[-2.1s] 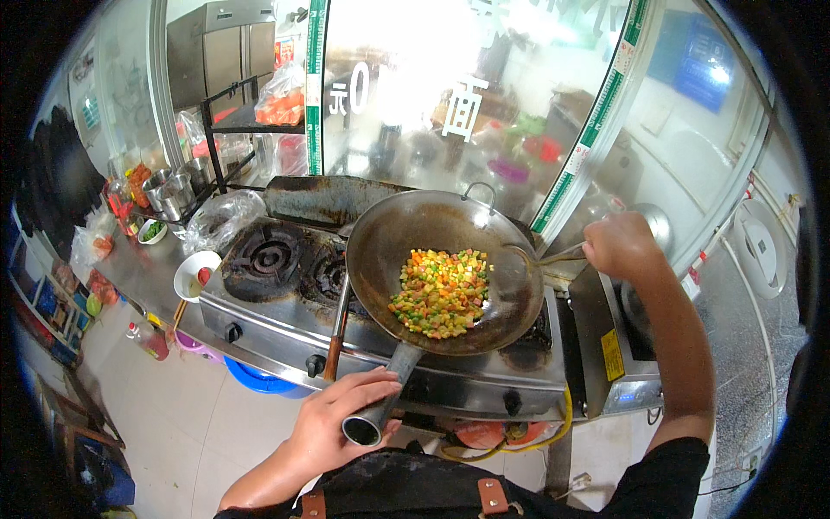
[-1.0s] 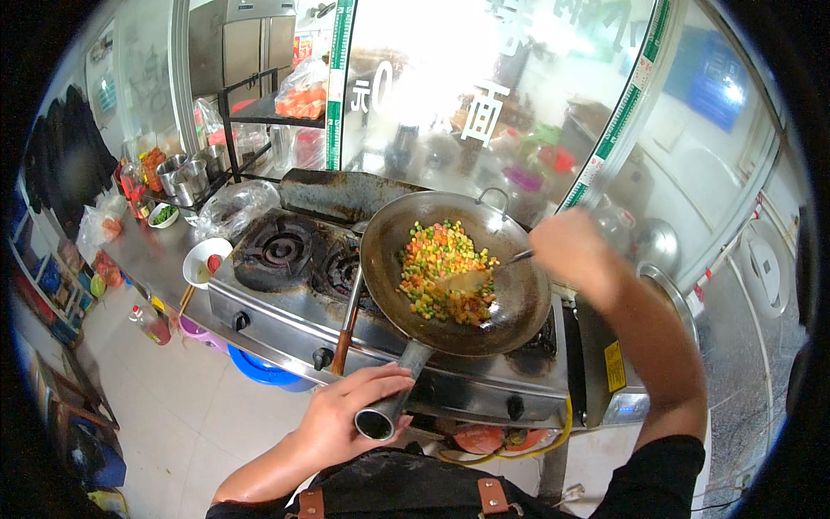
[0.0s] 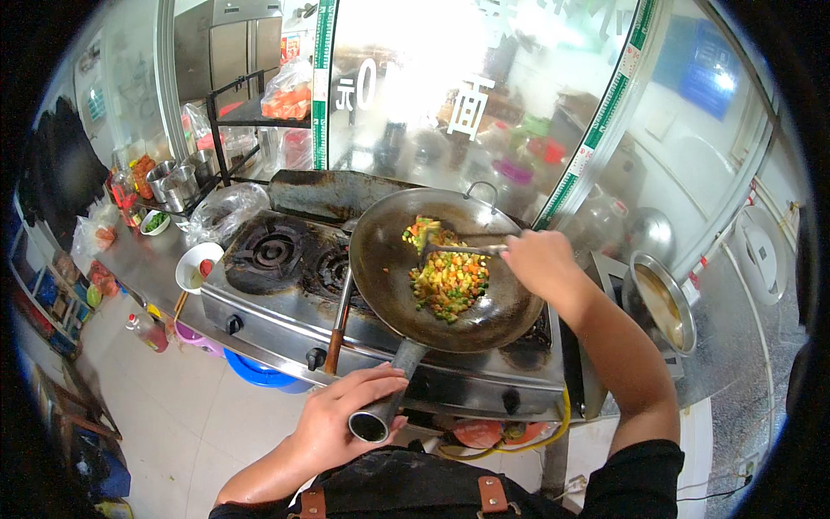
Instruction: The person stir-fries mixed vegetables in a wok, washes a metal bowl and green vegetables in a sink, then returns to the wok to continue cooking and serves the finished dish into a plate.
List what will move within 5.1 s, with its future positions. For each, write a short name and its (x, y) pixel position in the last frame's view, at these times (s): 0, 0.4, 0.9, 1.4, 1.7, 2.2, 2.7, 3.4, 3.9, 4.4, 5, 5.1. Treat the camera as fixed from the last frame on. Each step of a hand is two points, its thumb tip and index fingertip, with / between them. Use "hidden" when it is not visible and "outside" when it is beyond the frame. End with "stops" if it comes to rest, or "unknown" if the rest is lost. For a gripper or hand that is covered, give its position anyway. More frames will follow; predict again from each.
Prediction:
metal spatula: (464, 249) (525, 270) (480, 302) (461, 294) (483, 290) (495, 324) (451, 284) (470, 286) (452, 303) (461, 288) (398, 280) (389, 280)
white bowl with red spoon: (198, 267) (198, 267) (198, 267) (198, 267) (198, 267) (198, 267) (198, 267) (198, 267) (202, 274) (172, 275) (306, 290) (307, 291)
left hand: (400, 422)/(404, 383) (403, 423)/(405, 386) (399, 419)/(401, 391) (401, 420)/(401, 389) (401, 419)/(401, 388) (404, 421)/(406, 391) (404, 426)/(406, 388) (190, 302)/(192, 299) (193, 296)/(190, 287) (153, 305)/(155, 287) (268, 316)/(275, 284) (271, 317)/(277, 283)
right hand: (505, 259)/(520, 258) (583, 305)/(592, 303) (545, 328)/(550, 310) (512, 336)/(511, 309) (534, 330)/(534, 305) (566, 314)/(560, 311) (493, 317)/(504, 315) (521, 322)/(531, 318) (484, 353)/(500, 358) (503, 344)/(515, 340) (466, 342)/(482, 330) (458, 345)/(473, 333)

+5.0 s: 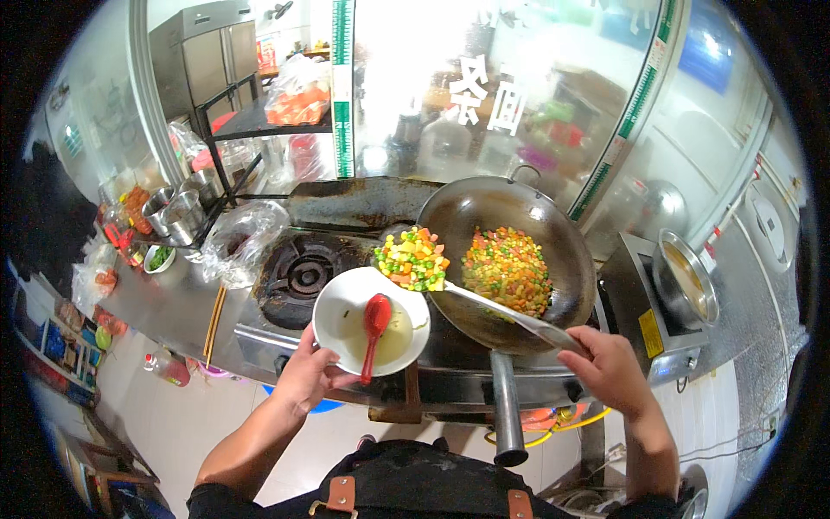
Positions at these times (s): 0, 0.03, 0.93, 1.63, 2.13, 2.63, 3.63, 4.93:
metal spatula: (482, 301) (474, 303) (507, 285) (580, 323) (509, 285) (527, 290) (461, 324) (458, 326)
white bowl with red spoon: (371, 322) (373, 322) (373, 322) (352, 326) (349, 324) (369, 327) (383, 334) (382, 333)
left hand: (333, 358)/(329, 317) (336, 358)/(331, 316) (337, 360)/(331, 317) (314, 366)/(308, 324) (314, 369)/(305, 328) (332, 368)/(323, 327) (351, 370)/(336, 326) (349, 370)/(332, 324)
right hand: (564, 355)/(571, 340) (558, 360)/(564, 344) (581, 345)/(584, 330) (644, 313)/(645, 300) (563, 311)/(566, 303) (588, 321)/(593, 311) (554, 362)/(559, 338) (554, 366)/(560, 341)

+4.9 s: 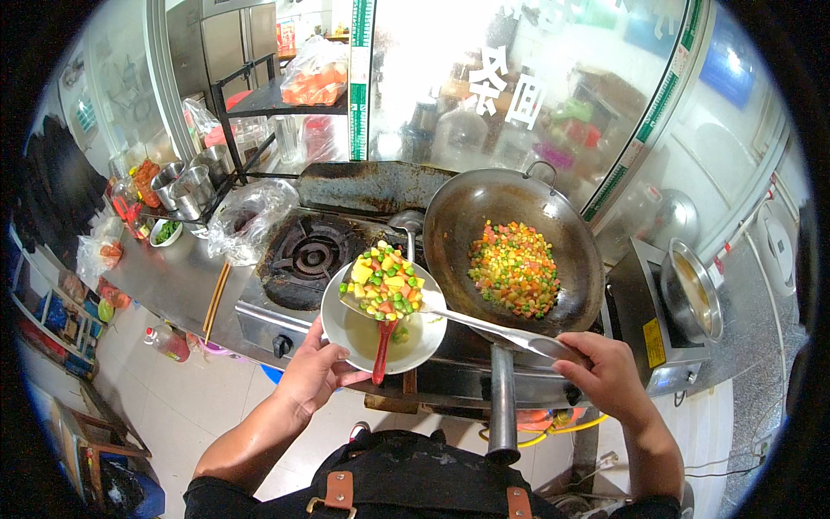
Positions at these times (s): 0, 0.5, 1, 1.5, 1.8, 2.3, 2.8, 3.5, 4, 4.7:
metal spatula: (462, 318) (462, 319) (460, 313) (460, 309) (476, 304) (572, 239) (564, 322) (528, 273) (493, 295) (451, 311)
white bowl with red spoon: (384, 319) (383, 319) (382, 318) (382, 316) (383, 314) (383, 308) (369, 309) (371, 315) (385, 319) (378, 320)
left hand: (347, 354)/(334, 306) (345, 355)/(335, 306) (346, 353)/(335, 307) (344, 351)/(337, 305) (345, 349)/(340, 305) (344, 347)/(337, 304) (330, 350)/(321, 306) (335, 354)/(325, 315) (349, 357)/(338, 313) (343, 354)/(331, 310)
right hand: (556, 367)/(564, 342) (557, 369)/(564, 341) (556, 366)/(563, 340) (558, 362)/(564, 335) (573, 358)/(574, 341) (622, 276)/(623, 262) (628, 319)/(633, 313) (592, 315)/(597, 303) (584, 343)/(589, 322) (547, 361)/(553, 336)

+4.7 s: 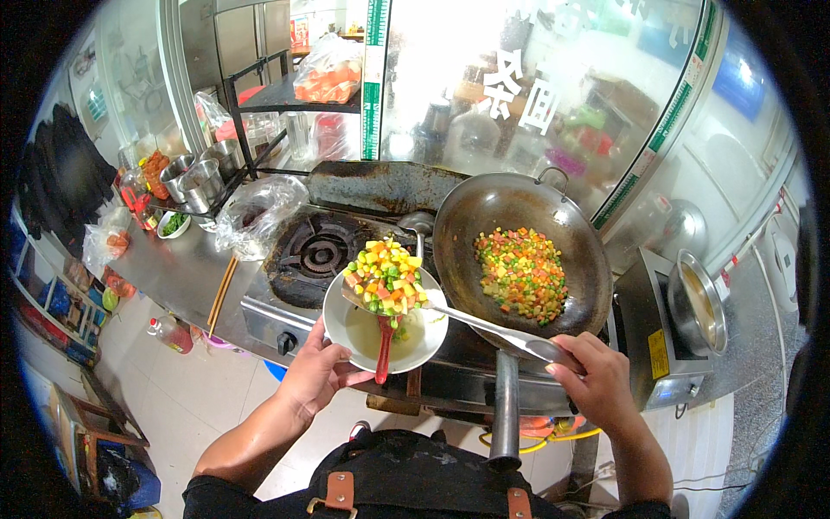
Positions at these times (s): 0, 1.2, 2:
metal spatula: (459, 315) (464, 319) (609, 259)
right hand: (552, 369)/(560, 344) (559, 369)/(564, 347) (657, 287)/(657, 268)

